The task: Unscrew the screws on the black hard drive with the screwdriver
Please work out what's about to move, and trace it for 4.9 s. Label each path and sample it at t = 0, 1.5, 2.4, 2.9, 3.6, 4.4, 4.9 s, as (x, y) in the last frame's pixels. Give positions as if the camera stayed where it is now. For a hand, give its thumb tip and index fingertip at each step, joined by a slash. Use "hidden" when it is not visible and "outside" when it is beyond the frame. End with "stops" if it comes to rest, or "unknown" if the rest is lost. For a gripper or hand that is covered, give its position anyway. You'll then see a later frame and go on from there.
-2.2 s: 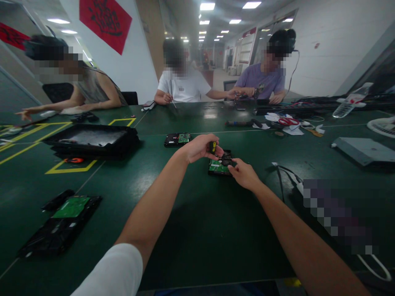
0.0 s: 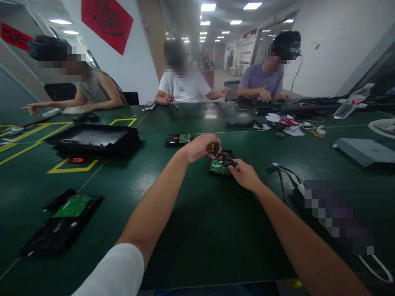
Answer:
left hand: (220, 140)/(221, 145) (221, 139)/(222, 144) (222, 140)/(223, 146) (223, 141)/(224, 145) (226, 145)/(225, 151) (222, 140)/(220, 144) (226, 131)/(226, 145)

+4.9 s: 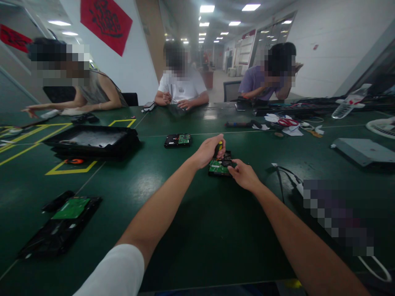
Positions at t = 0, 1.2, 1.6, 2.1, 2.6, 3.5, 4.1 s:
black and yellow screwdriver: (217, 149) (216, 146) (215, 148) (212, 146) (212, 148) (212, 146) (210, 142)
left hand: (224, 132)/(224, 146) (222, 131)/(221, 141) (219, 129)/(216, 142) (217, 128)/(215, 143) (212, 124)/(214, 140) (220, 129)/(217, 141) (222, 130)/(215, 138)

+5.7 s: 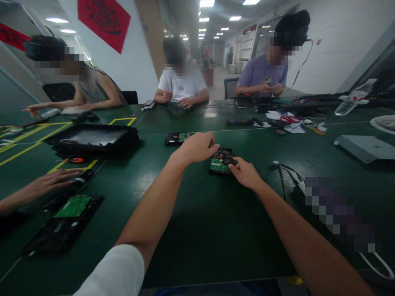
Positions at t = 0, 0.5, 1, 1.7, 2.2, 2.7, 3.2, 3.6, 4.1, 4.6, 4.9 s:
left hand: (217, 145)/(213, 144) (214, 151)/(220, 143) (213, 144)/(205, 146) (213, 143)/(201, 147) (210, 152)/(216, 146) (214, 145)/(203, 146) (208, 154)/(214, 147) (213, 144)/(206, 147) (215, 148)/(205, 145) (209, 155)/(214, 147) (217, 146)/(206, 146)

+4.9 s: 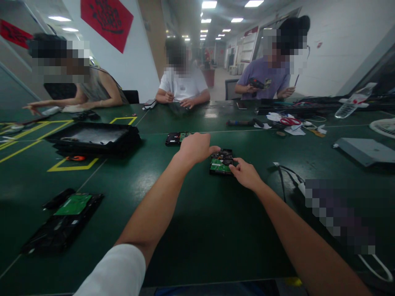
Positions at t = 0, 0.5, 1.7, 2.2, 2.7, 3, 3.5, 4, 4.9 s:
left hand: (218, 147)/(207, 146) (211, 153)/(219, 148) (219, 146)/(207, 145) (213, 153)/(217, 147) (219, 144)/(210, 140) (217, 146)/(212, 144) (214, 155)/(220, 148) (220, 150)/(218, 149) (221, 147)/(213, 147)

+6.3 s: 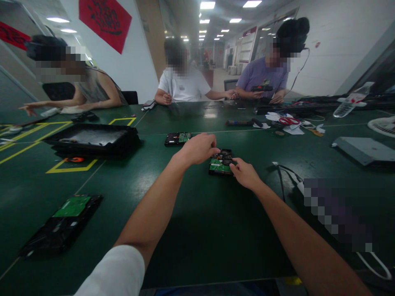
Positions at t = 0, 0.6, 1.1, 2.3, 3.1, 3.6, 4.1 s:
black and yellow screwdriver: (212, 145) (215, 145) (213, 149) hidden (217, 144) (220, 148) (219, 148)
left hand: (218, 149)/(215, 148) (210, 150)/(218, 143) (214, 152)/(220, 153) (216, 145)/(217, 145) (227, 149)/(229, 147) (230, 138)/(225, 141) (228, 138)/(226, 143)

